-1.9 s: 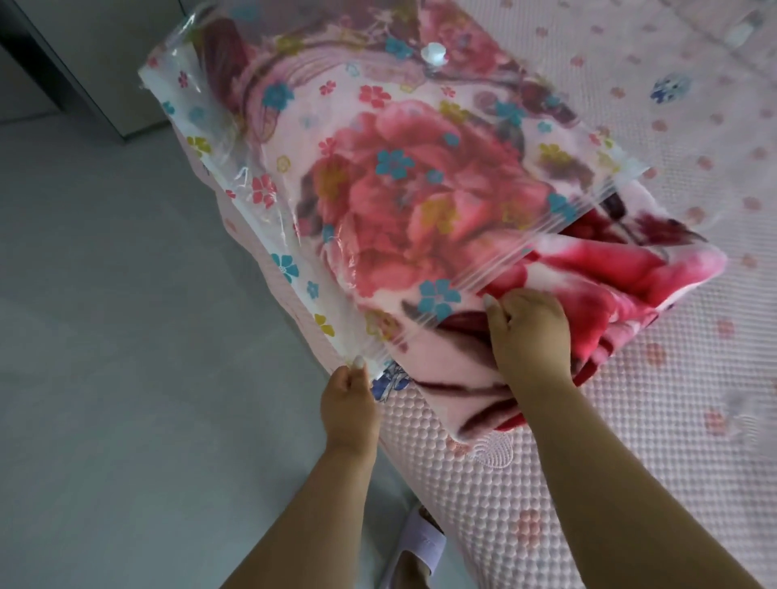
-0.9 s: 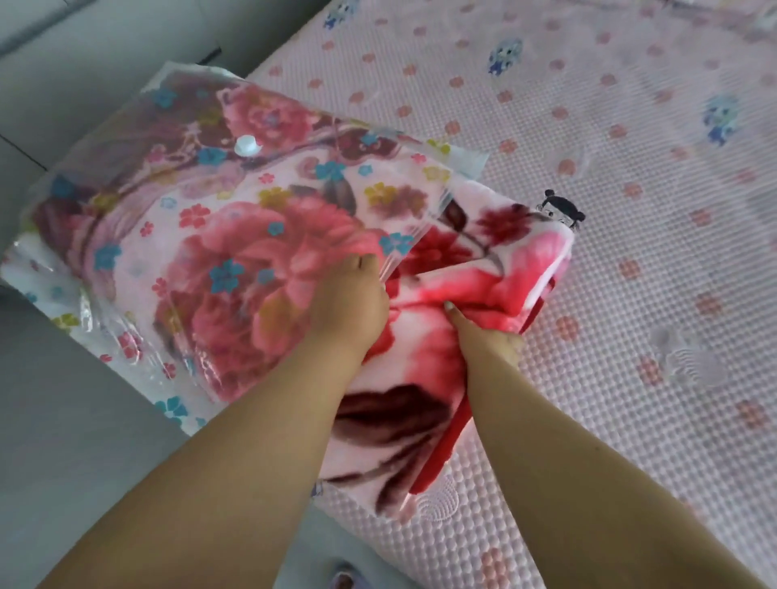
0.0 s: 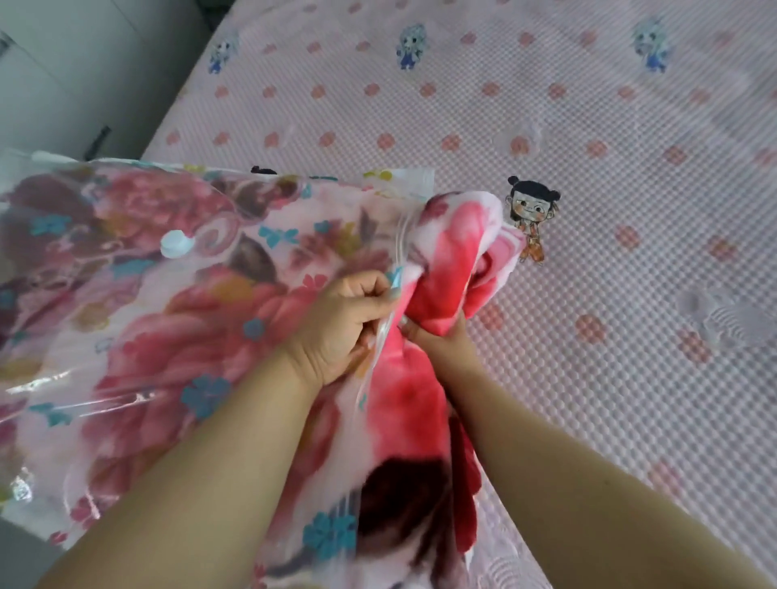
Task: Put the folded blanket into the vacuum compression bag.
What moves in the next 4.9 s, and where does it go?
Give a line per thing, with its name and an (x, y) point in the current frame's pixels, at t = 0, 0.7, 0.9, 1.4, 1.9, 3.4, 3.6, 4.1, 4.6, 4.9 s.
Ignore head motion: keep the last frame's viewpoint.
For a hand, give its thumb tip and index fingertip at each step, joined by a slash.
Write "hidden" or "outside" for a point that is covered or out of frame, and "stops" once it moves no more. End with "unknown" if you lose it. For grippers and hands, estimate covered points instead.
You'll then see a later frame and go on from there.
pink and red floral blanket: (237, 352) (244, 246) (245, 222) (339, 300) (337, 338) (201, 402) (196, 402) (162, 417) (121, 434) (139, 391)
clear flower-print vacuum bag: (182, 346) (208, 262) (206, 242) (215, 195) (178, 209) (173, 410) (173, 410) (161, 422) (154, 420) (159, 412)
left hand: (396, 297)/(380, 309) (419, 183)/(409, 174) (421, 185)/(419, 164) (427, 174)/(422, 178) (450, 161)/(447, 172) outside outside outside outside outside
right hand: (385, 321)/(422, 301) (438, 230)/(513, 231) (446, 241)/(480, 259) (419, 251)/(437, 241) (399, 246)/(405, 245) (351, 501)/(361, 488) (345, 502)/(352, 493) unknown

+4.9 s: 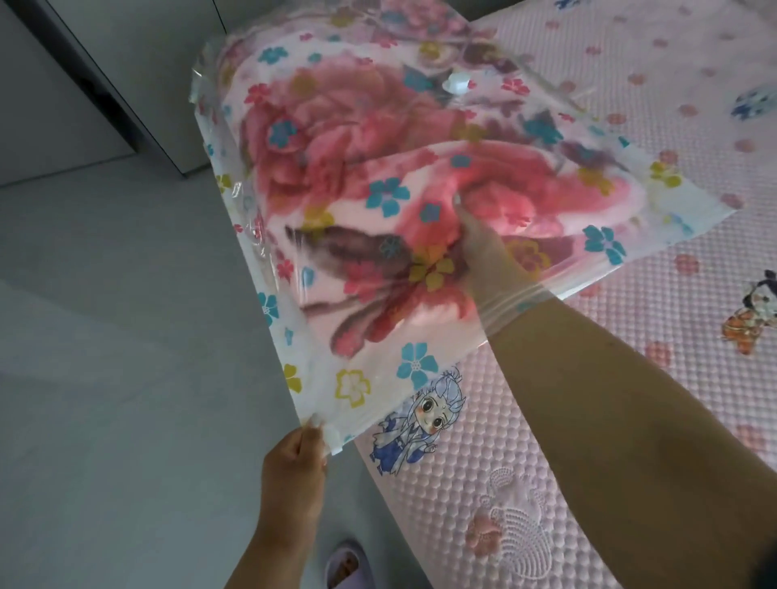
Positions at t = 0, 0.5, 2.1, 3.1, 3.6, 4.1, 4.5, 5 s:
pink and red floral blanket: (407, 158) (410, 160) (421, 176) hidden hidden outside outside outside
clear flower-print vacuum bag: (407, 182) (408, 180) (425, 193) hidden hidden outside outside outside
left hand: (316, 417)/(315, 467) (315, 414)/(314, 467) (323, 408)/(332, 451) unknown
right hand: (445, 195)/(430, 227) (661, 226)/(608, 239) (614, 237)/(613, 233) unknown

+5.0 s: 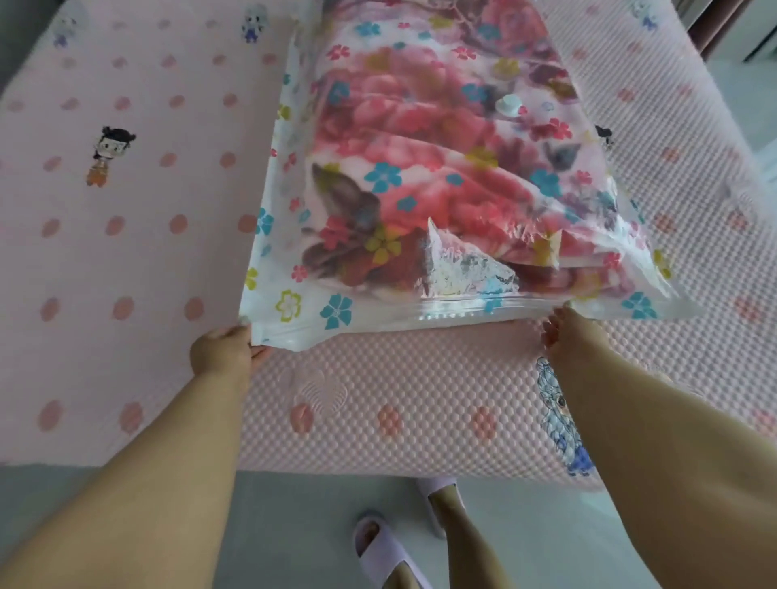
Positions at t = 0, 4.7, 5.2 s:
clear flower-print vacuum bag: (443, 146) (420, 152) (420, 152)
left hand: (251, 319)/(257, 324) (401, 156)/(396, 133) (398, 214)/(391, 179)

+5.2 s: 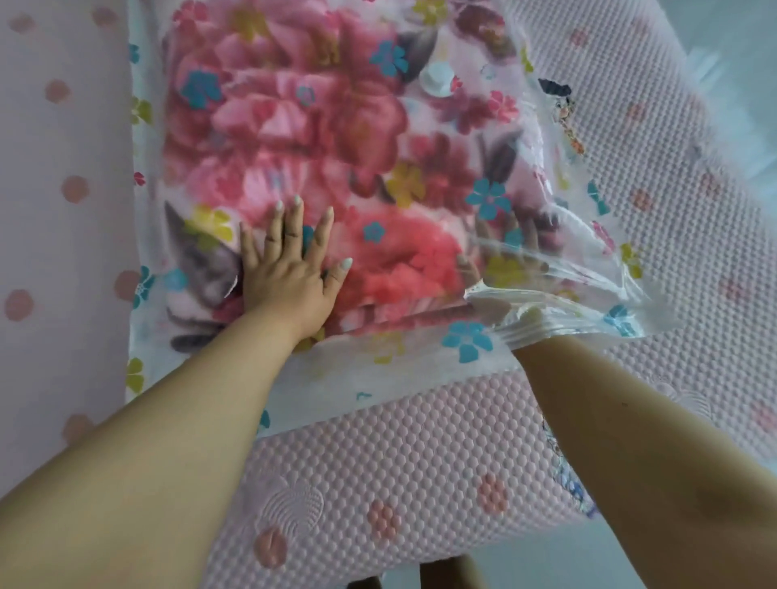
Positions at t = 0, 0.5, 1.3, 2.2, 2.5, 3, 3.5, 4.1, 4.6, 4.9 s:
left hand: (343, 255)/(323, 204) (335, 271)/(319, 220) (283, 287)/(260, 239) (145, 418)/(131, 401) (138, 436)/(148, 454) (133, 437)/(141, 468) (138, 443)/(141, 475) (138, 439)/(139, 475) (174, 432)/(187, 444) (155, 436)/(176, 441)

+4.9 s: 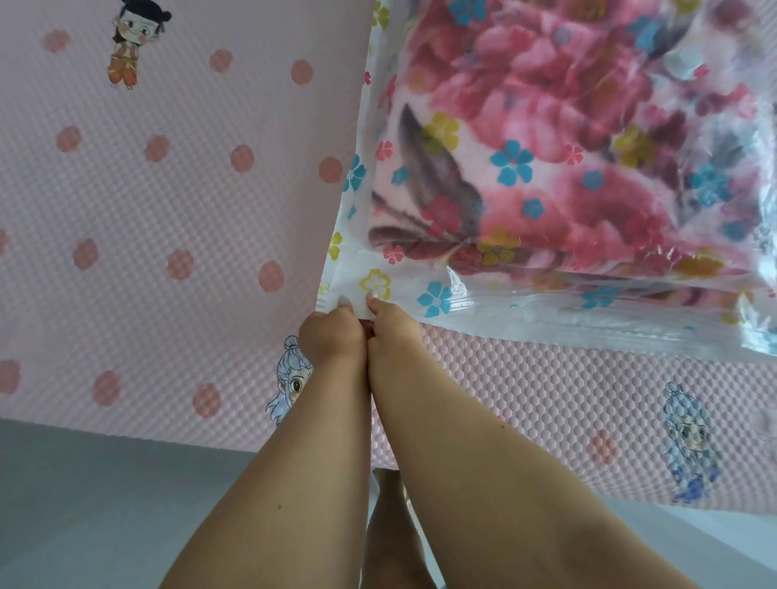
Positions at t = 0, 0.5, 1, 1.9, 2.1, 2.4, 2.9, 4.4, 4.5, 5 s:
left hand: (341, 299)/(348, 310) (329, 296)/(330, 317) (401, 296)/(404, 315) (386, 295)/(379, 325) (387, 295)/(379, 324) (409, 289)/(418, 319) (472, 292)/(467, 314) (585, 316)/(578, 326) (579, 316)/(574, 328) (558, 312)/(550, 330)
right hand: (355, 298)/(350, 307) (402, 300)/(408, 314) (407, 299)/(405, 309) (485, 302)/(495, 318) (492, 304)/(504, 318) (494, 302)/(501, 316) (505, 305)/(510, 316) (582, 308)/(576, 326) (581, 309)/(578, 326) (616, 318)/(629, 331)

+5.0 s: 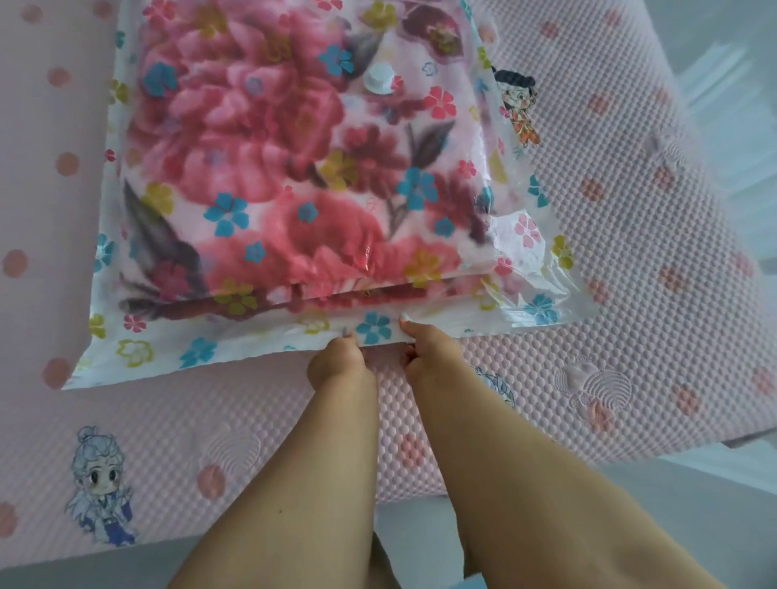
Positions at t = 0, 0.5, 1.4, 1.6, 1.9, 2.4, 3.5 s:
clear flower-print vacuum bag: (300, 146) (302, 145) (304, 145) (305, 145) (315, 144) (321, 147) (338, 148)
left hand: (347, 329)/(354, 346) (345, 333)/(351, 351) (424, 311)/(426, 338) (422, 315)/(425, 340) (490, 301)/(499, 328) (473, 315)/(478, 331) (522, 313)/(527, 316)
right hand: (396, 321)/(404, 332) (441, 316)/(454, 325) (468, 311)/(467, 328) (486, 316)/(487, 325) (488, 308)/(490, 328) (522, 311)/(526, 320) (548, 303)/(545, 318)

